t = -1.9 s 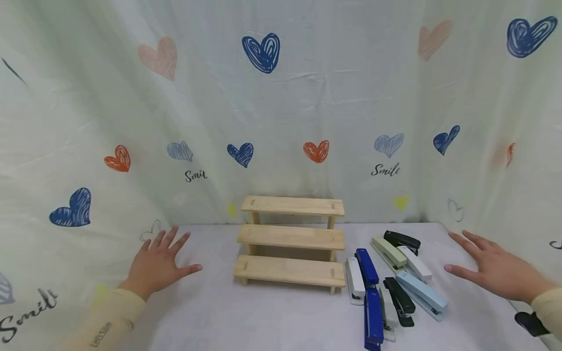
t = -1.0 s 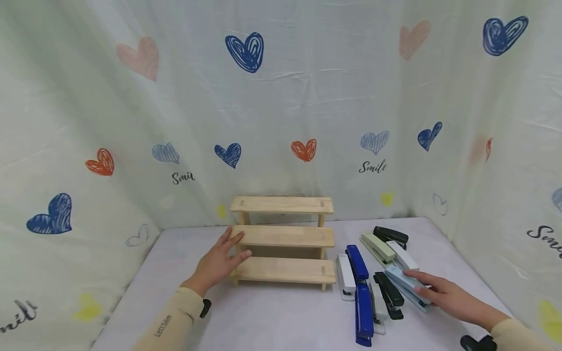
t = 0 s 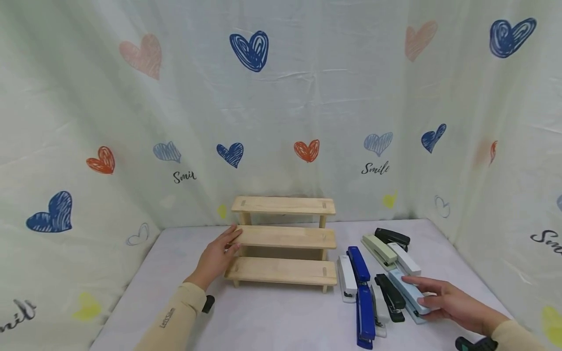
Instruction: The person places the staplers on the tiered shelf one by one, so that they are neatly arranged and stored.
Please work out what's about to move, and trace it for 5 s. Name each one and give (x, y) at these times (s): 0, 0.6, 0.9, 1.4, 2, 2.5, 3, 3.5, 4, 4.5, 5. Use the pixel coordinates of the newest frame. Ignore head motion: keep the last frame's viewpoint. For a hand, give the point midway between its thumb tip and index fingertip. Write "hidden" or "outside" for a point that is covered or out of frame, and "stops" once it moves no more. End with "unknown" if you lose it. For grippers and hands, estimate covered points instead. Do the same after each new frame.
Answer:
light blue stapler: (410, 293) (381, 243) (321, 214) (264, 200) (254, 199) stops
right hand: (411, 293) (381, 240) (319, 209) (259, 192) (248, 195) (247, 195) (312, 214) (391, 279) (390, 293) stops

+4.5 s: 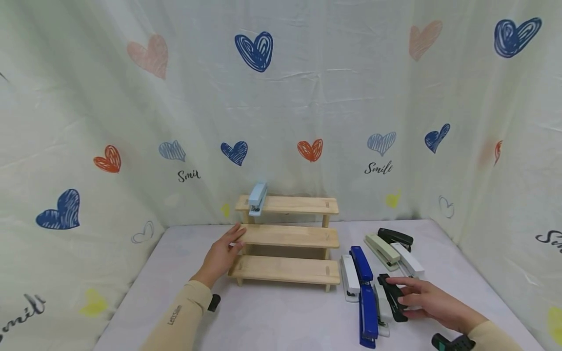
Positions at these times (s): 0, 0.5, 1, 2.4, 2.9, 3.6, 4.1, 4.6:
black stapler: (393, 296) (393, 297) (393, 297) (358, 230) (294, 200) (287, 203) stops
right hand: (393, 293) (393, 296) (393, 297) (359, 226) (291, 193) (281, 192) (282, 192) (287, 192)

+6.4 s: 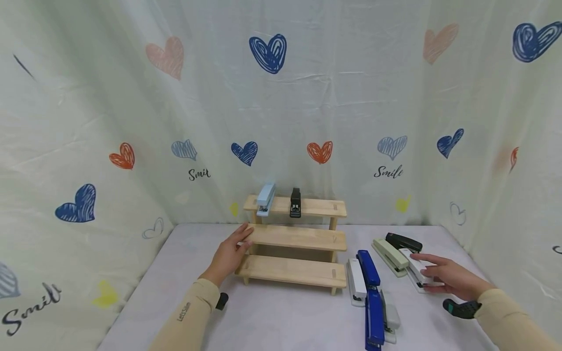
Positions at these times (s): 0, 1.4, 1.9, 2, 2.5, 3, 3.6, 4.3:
white stapler: (417, 269) (417, 270) (431, 281) (434, 282) (426, 269) (393, 230) (342, 206) (322, 201)
right hand: (416, 267) (415, 271) (434, 281) (439, 282) (428, 269) (393, 227) (341, 200) (319, 195)

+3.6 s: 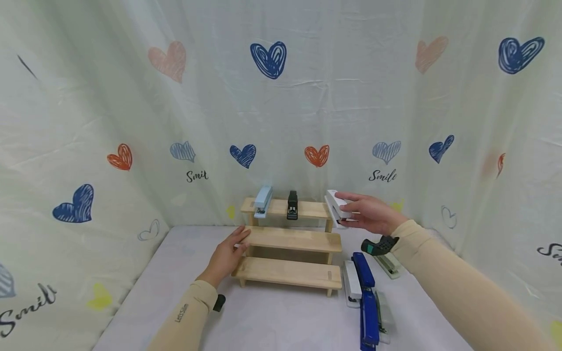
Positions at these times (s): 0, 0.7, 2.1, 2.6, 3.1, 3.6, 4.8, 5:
white stapler: (338, 208) (319, 203) stops
right hand: (337, 203) (316, 198) (316, 199) (330, 200) (376, 223) (390, 249) (385, 258) (384, 258)

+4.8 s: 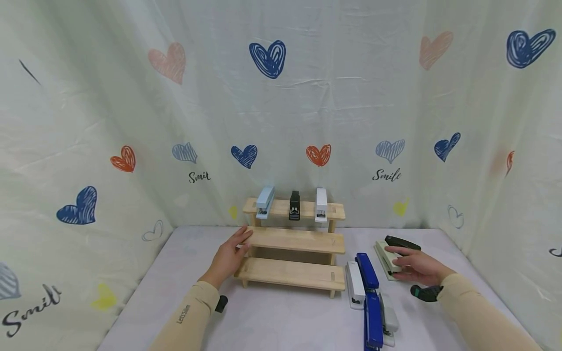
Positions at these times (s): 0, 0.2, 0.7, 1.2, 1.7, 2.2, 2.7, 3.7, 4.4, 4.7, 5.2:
pale green stapler: (388, 259) (388, 259) (390, 260) (396, 260) (392, 254) (341, 255) (285, 246) (260, 240) stops
right hand: (389, 259) (389, 259) (390, 260) (398, 260) (391, 253) (340, 252) (282, 241) (255, 236) (255, 235) (276, 239) (369, 250)

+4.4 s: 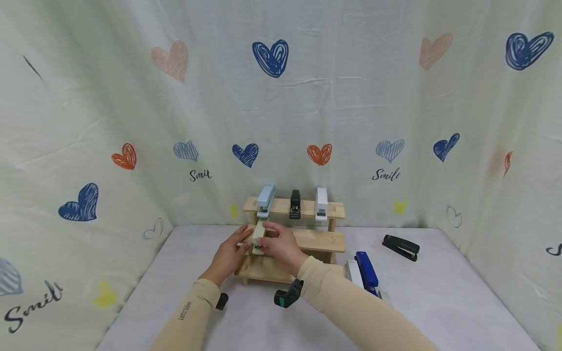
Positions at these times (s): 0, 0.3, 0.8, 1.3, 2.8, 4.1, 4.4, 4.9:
dark blue stapler: (367, 269) (367, 269) (367, 269) (367, 269) (369, 268) (385, 265) (385, 264) (378, 258)
right hand: (256, 233) (277, 237) (369, 249) (368, 266) (364, 270) (382, 262) (381, 259) (374, 252)

